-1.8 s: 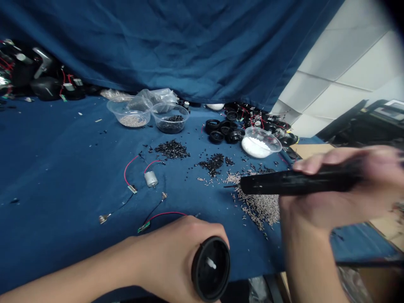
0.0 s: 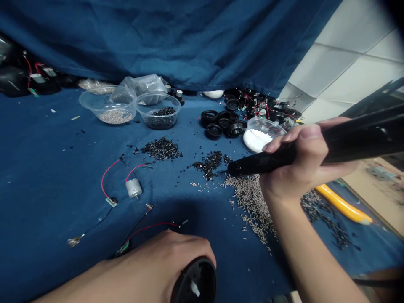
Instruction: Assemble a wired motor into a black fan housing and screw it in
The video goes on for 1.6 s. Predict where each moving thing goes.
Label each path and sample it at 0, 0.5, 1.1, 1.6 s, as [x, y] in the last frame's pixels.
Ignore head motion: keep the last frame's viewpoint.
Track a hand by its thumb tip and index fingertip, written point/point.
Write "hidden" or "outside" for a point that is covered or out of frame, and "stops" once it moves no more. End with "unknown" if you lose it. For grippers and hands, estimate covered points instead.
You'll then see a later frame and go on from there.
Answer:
black electric screwdriver: [322, 145] [321, 143] [313, 167] [308, 183]
black fan housing with motor: [194, 284] [195, 284] [190, 250] [194, 239]
left hand: outside/[206, 289] outside/[211, 288] [205, 286]/[203, 245] [213, 266]/[207, 230]
right hand: [310, 125]/[318, 125] [297, 126]/[306, 129] unknown

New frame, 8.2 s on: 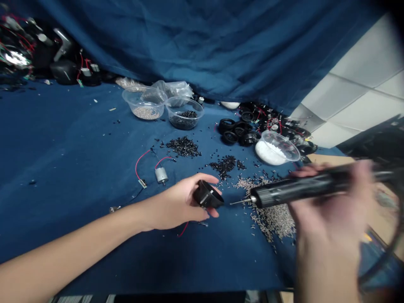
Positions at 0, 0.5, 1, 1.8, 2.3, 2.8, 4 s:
black electric screwdriver: [309, 185] [285, 203] [302, 226] stops
black fan housing with motor: [208, 195] [219, 199] [265, 212] [256, 218] hidden hidden hidden
black fan housing: [229, 137] [229, 137] [229, 137] [229, 137] [229, 139] [219, 138] [215, 203]
left hand: [211, 220]/[220, 184] [211, 206]/[224, 176] [253, 217]/[269, 209] [246, 217]/[249, 216] unknown
right hand: [355, 167]/[330, 170] [303, 211]/[293, 214] [254, 237]/[241, 194] [235, 243]/[236, 196] [234, 150]/[235, 136] [233, 140]/[227, 143] [366, 185]/[375, 192]

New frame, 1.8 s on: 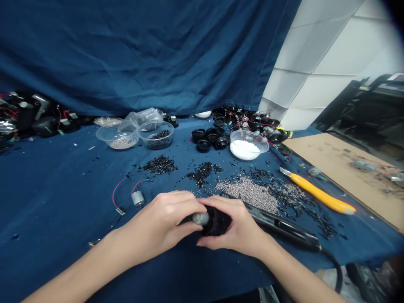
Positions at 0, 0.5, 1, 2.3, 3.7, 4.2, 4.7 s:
black fan housing: [203, 146] [202, 148] [190, 151] [189, 214] [188, 209] [189, 217] hidden
small silver motor with red wires: hidden hidden hidden hidden [327, 151] [286, 159] [236, 191]
right hand: [198, 250]/[195, 204] [199, 159]/[198, 147] [191, 152]/[191, 155] [340, 158]/[350, 162] [323, 157]/[324, 152] [287, 164]/[271, 165] [232, 202]/[217, 194]

